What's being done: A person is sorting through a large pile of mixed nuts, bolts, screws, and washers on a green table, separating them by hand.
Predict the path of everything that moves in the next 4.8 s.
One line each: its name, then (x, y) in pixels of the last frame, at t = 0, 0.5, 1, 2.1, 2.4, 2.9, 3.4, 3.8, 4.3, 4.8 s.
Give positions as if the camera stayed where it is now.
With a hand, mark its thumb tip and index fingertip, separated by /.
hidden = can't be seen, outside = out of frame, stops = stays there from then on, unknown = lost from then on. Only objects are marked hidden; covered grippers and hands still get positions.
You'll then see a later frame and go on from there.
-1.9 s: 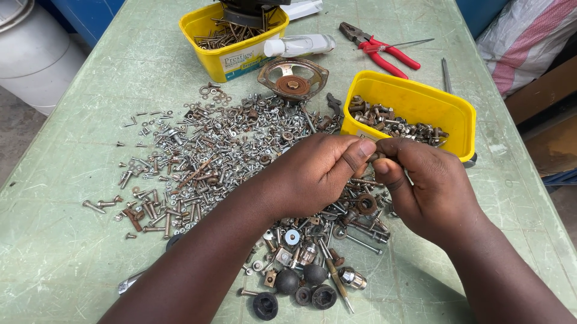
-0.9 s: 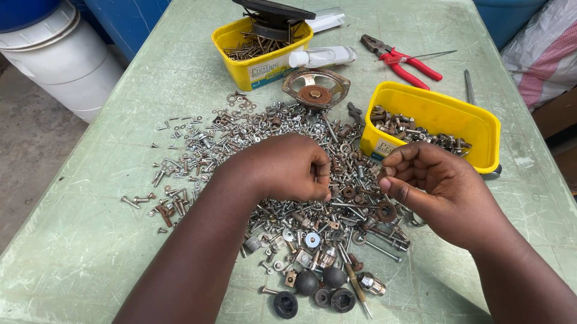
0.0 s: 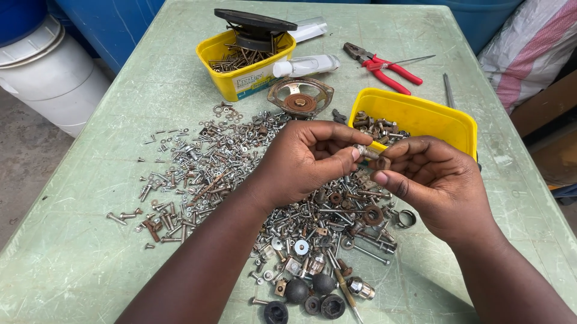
rusty flange nut: (383, 163) (393, 154) (387, 154) (400, 154) (378, 165) hidden hidden hidden (358, 169) (354, 171)
short silver hex bolt: (367, 153) (379, 153) (380, 154) hidden hidden hidden hidden hidden hidden hidden
left hand: (359, 155)/(371, 142) (370, 153)/(383, 140) (372, 157)/(386, 139) (334, 179)/(330, 177) (305, 170)/(309, 174) (296, 113)/(291, 113) (217, 207)/(223, 196) (302, 188)/(311, 179) (335, 174)/(344, 167) (336, 171)/(343, 166)
right hand: (379, 181)/(389, 158) (387, 172)/(397, 147) (391, 159)/(382, 162) (399, 165)/(400, 149) (382, 174)/(377, 158) (361, 198)/(347, 183) (350, 191)/(340, 176) (354, 188)/(343, 169) (363, 183)/(358, 161) (358, 185)/(356, 163)

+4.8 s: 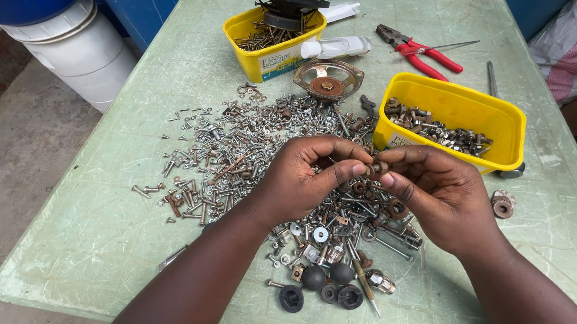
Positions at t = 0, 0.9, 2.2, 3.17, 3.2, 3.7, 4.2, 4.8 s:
rusty flange nut: (380, 167) (374, 170) (421, 145) (387, 168) (387, 168) hidden hidden hidden
left hand: (361, 166)/(369, 161) (369, 182)/(377, 158) (315, 166)/(319, 167) (314, 168)/(317, 163) (313, 168)/(317, 163) (267, 126)/(271, 131) (275, 131)/(274, 136) (387, 199)/(392, 177)
right hand: (384, 183)/(383, 158) (388, 164)/(377, 179) (419, 157)/(422, 136) (388, 180)/(382, 163) (388, 180)/(382, 161) (395, 177)/(380, 167) (455, 148)/(453, 139) (434, 185)/(422, 170)

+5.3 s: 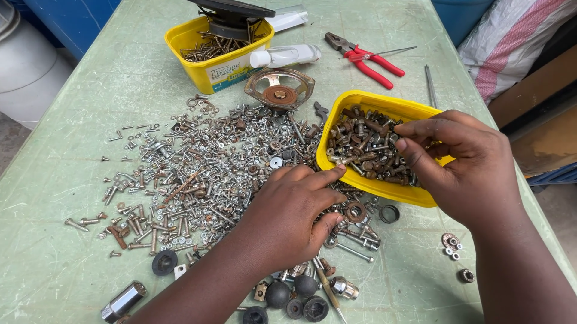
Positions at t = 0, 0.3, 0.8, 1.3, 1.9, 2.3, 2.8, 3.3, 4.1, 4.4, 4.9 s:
yellow plastic tub of bolts: (399, 148) (397, 146) (397, 146) (395, 144) (403, 149) (403, 143) (403, 145) (402, 145) (401, 135) (405, 136) (403, 151)
rusty flange nut: hidden hidden hidden hidden hidden (355, 163) (348, 167) (383, 150) hidden hidden hidden
left hand: (340, 219)/(344, 200) (340, 221)/(343, 202) (341, 221)/(343, 202) (333, 202)/(337, 142) (339, 170)/(335, 165) (338, 166)/(333, 165) (340, 168)/(335, 165) (344, 166)/(340, 153) (323, 171)/(346, 139) (321, 171)/(344, 151) (323, 180)/(342, 167)
right hand: (400, 142)/(399, 131) (390, 153)/(393, 145) (364, 168)/(355, 153) (353, 160)/(349, 154) (362, 167)/(356, 152) (357, 173)/(346, 155) (347, 174)/(342, 159) (380, 158)/(379, 145) (340, 202)/(341, 201) (341, 199)/(351, 201) (453, 119)/(449, 106)

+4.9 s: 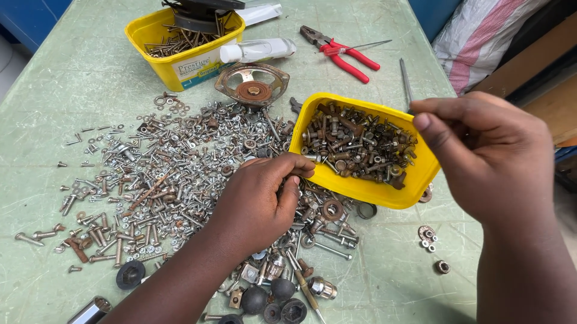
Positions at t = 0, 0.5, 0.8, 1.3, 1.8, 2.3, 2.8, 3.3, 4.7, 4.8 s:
yellow plastic tub of bolts: (369, 150) (368, 148) (372, 145) (370, 138) (369, 133) (367, 136) (368, 139) (368, 141) (369, 144) (370, 146)
dark flange-head bolt: hidden hidden hidden (368, 173) (321, 164) (321, 168) (320, 174) (324, 173) (335, 189) (343, 187)
left hand: (293, 181)/(312, 167) (300, 183)/(312, 169) (302, 183)/(315, 167) (324, 189)/(324, 165) (322, 177)/(319, 167) (315, 176)/(316, 166) (316, 179)/(316, 167) (318, 179)/(319, 167) (306, 180)/(312, 161) (306, 183)/(313, 161)
right hand: (418, 115)/(414, 102) (413, 138)/(411, 134) (409, 178)/(410, 185) (382, 172)/(382, 173) (329, 175)/(327, 165) (337, 158)/(325, 149) (327, 168)/(318, 156) (335, 171)/(323, 157) (344, 191)/(339, 176) (362, 184)/(353, 172)

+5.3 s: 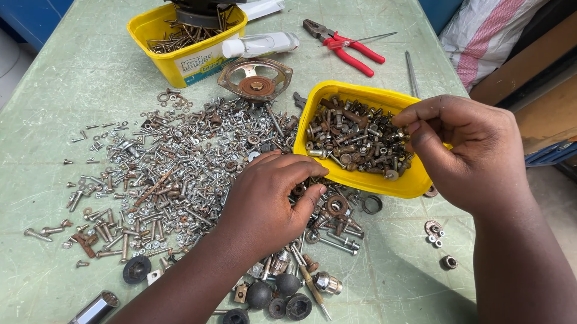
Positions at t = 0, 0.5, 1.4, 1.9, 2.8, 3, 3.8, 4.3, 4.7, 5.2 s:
yellow plastic tub of bolts: (371, 140) (376, 137) (379, 130) (370, 117) (356, 114) stops
shiny steel cap nut: (448, 263) (448, 263) (448, 263) (444, 260) (351, 176) (351, 177) (338, 184) (333, 192) (332, 193) (364, 172)
short rusty bolt: hidden hidden hidden hidden (335, 185) (331, 183) (328, 185) (328, 194) stops
left hand: (321, 188)/(323, 173) (322, 193)/(325, 176) (321, 200)/(329, 197) (325, 186)/(337, 169) (337, 201)/(323, 191) (333, 197)/(320, 190) (326, 197)/(319, 186) (332, 205)/(322, 193) (332, 205)/(323, 195) (331, 203)/(325, 185)
right hand: (418, 123)/(401, 122) (473, 92)/(464, 87) (484, 117)/(457, 110) (447, 266)/(448, 264) (362, 184)/(349, 171) (358, 189)/(349, 173) (343, 194)/(347, 175) (342, 200)/(338, 194) (340, 197)/(339, 203) (367, 180)/(362, 169)

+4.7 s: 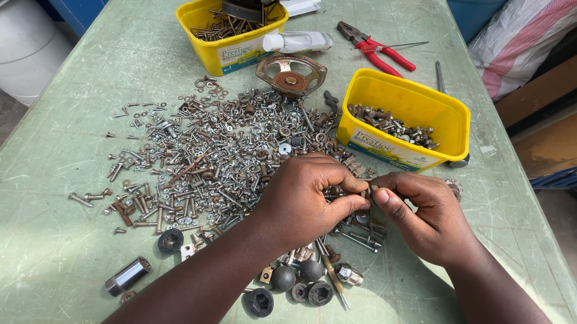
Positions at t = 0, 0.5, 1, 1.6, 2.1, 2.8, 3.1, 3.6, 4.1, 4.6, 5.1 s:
shiny steel cap nut: (373, 190) (404, 173) (390, 172) (382, 175) (378, 180) (370, 193) (393, 172) (372, 184) (374, 176) (376, 177) (398, 160)
round-head steel bolt: hidden hidden hidden hidden hidden hidden hidden hidden (355, 166) (366, 179) (356, 164)
left hand: (369, 202)/(363, 191) (368, 200)/(364, 182) (338, 217)/(366, 204) (375, 195)/(369, 185) (374, 197)/(366, 192) (371, 209)/(361, 200) (361, 195)/(347, 186) (341, 222)/(350, 217) (358, 171)/(362, 150) (365, 183)/(369, 169) (353, 167)/(353, 156)
right hand: (378, 195)/(373, 201) (403, 182)/(397, 171) (389, 181)/(382, 169) (388, 184)/(369, 174) (379, 191)/(364, 177) (376, 202)/(363, 198) (396, 179)/(387, 171) (373, 194)/(366, 182) (387, 182)/(365, 176) (381, 185)/(364, 172) (401, 168)/(394, 158)

